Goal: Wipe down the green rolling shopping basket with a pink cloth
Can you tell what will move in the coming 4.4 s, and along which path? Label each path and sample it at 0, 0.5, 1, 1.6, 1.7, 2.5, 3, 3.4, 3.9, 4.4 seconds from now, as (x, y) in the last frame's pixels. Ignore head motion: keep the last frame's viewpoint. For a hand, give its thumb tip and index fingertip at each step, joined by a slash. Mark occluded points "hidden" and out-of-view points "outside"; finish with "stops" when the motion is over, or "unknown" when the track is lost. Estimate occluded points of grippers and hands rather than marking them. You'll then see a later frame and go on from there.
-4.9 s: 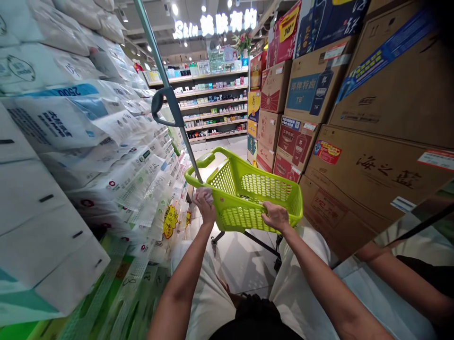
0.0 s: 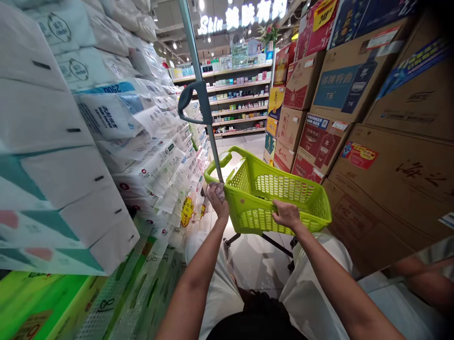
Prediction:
pink cloth: (216, 191) (228, 194) (232, 200) (246, 203) (237, 198) (237, 206) (240, 207) (251, 226) (250, 224) (263, 214)
left hand: (223, 199)/(218, 188) (233, 202)/(228, 192) (235, 205)/(235, 198) (248, 206)/(253, 201) (241, 203)/(246, 196) (240, 212)/(240, 203) (245, 218)/(244, 206) (251, 229)/(257, 223) (252, 226)/(256, 222) (265, 223)/(265, 212)
right hand: (275, 212)/(275, 209) (275, 212)/(274, 208) (275, 212)/(274, 209) (275, 213)/(274, 208) (276, 213)/(274, 208) (277, 214)/(275, 209) (277, 214)/(275, 209) (278, 215)/(274, 209) (279, 214)/(274, 208) (308, 206)/(299, 213)

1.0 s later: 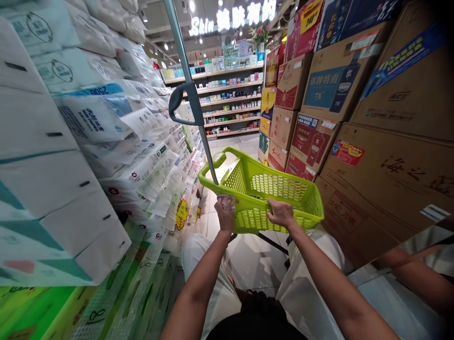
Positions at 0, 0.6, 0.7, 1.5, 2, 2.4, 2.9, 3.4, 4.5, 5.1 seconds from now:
green rolling shopping basket: (262, 196) (260, 196) (260, 195) (261, 196) (260, 194) (259, 196) (258, 194) (258, 194) (255, 191) (254, 189)
pink cloth: (227, 202) (241, 204) (232, 199) (233, 208) (235, 209) (247, 227) (246, 225) (259, 214) (252, 218) (273, 214)
left hand: (230, 206)/(230, 200) (243, 207)/(248, 202) (236, 205)/(241, 198) (236, 213)/(235, 205) (241, 219)/(239, 207) (247, 230)/(253, 224) (248, 227)/(252, 223) (260, 223)/(261, 212) (259, 218)/(260, 213) (276, 224)/(276, 220)
right hand: (270, 212)/(269, 208) (270, 212)/(269, 208) (271, 213)/(269, 208) (272, 214)/(269, 209) (272, 214)/(270, 208) (273, 214)/(269, 209) (274, 214)/(269, 208) (302, 205)/(293, 212) (287, 206)/(276, 209) (301, 203)/(281, 198)

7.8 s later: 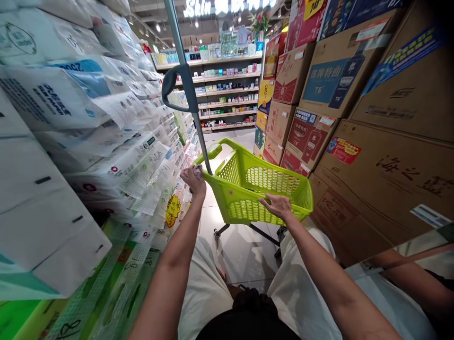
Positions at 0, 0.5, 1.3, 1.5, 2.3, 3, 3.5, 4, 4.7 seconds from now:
pink cloth: (194, 173) (195, 170) (199, 166) (199, 153) (200, 172) (209, 188) (214, 195) (217, 200) (222, 217)
left hand: (197, 177)/(193, 168) (199, 177)/(205, 169) (200, 165)/(201, 160) (198, 153)/(196, 149) (205, 176)/(206, 168) (215, 194)/(213, 191) (221, 200)/(218, 194) (223, 206)/(221, 199) (224, 220)/(224, 213)

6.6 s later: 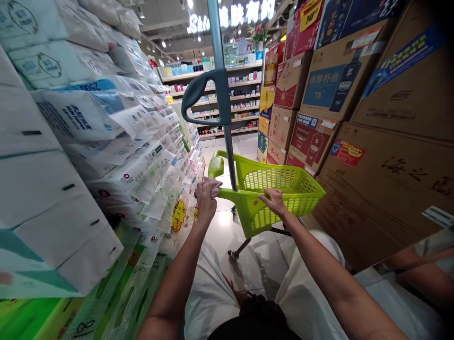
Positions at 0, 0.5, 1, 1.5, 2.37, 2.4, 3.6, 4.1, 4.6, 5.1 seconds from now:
green rolling shopping basket: (264, 193) (265, 195) (266, 196) (263, 195) (250, 194) (249, 195) (247, 188) stops
pink cloth: (211, 189) (213, 188) (218, 199) (229, 204) (216, 203) (214, 203) (236, 180) (215, 180) (224, 188) (200, 194)
left hand: (209, 192)/(216, 183) (211, 191)/(223, 188) (217, 203)/(220, 191) (228, 209)/(233, 200) (222, 209)/(214, 193) (220, 209)/(212, 193) (234, 180)/(239, 182) (208, 184)/(218, 179) (216, 193)/(229, 184) (205, 205)/(200, 188)
right hand: (259, 195)/(265, 199) (265, 194)/(269, 201) (254, 192)/(251, 201) (267, 193)/(264, 205) (271, 191)/(265, 203) (271, 191)/(266, 203) (258, 202)/(258, 210) (268, 199)/(265, 204) (271, 191)/(268, 195) (274, 188)/(270, 194)

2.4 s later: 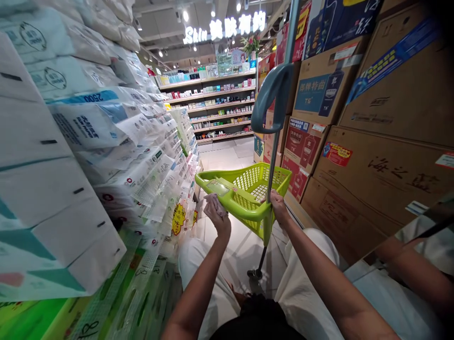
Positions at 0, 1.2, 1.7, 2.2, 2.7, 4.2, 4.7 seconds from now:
green rolling shopping basket: (248, 196) (245, 190) stops
pink cloth: (214, 205) (234, 183) (214, 183) (223, 191) (200, 197) (228, 195) (222, 196)
left hand: (220, 211)/(212, 196) (232, 183)/(237, 185) (208, 187)/(217, 182) (216, 195)/(227, 186) (206, 207)/(200, 191) (223, 200)/(235, 190) (227, 206)/(231, 196)
right hand: (268, 192)/(263, 204) (256, 203)/(256, 210) (265, 199)/(263, 204) (268, 192)/(265, 196) (270, 189)/(267, 195) (265, 186)/(261, 179) (263, 187)/(259, 181)

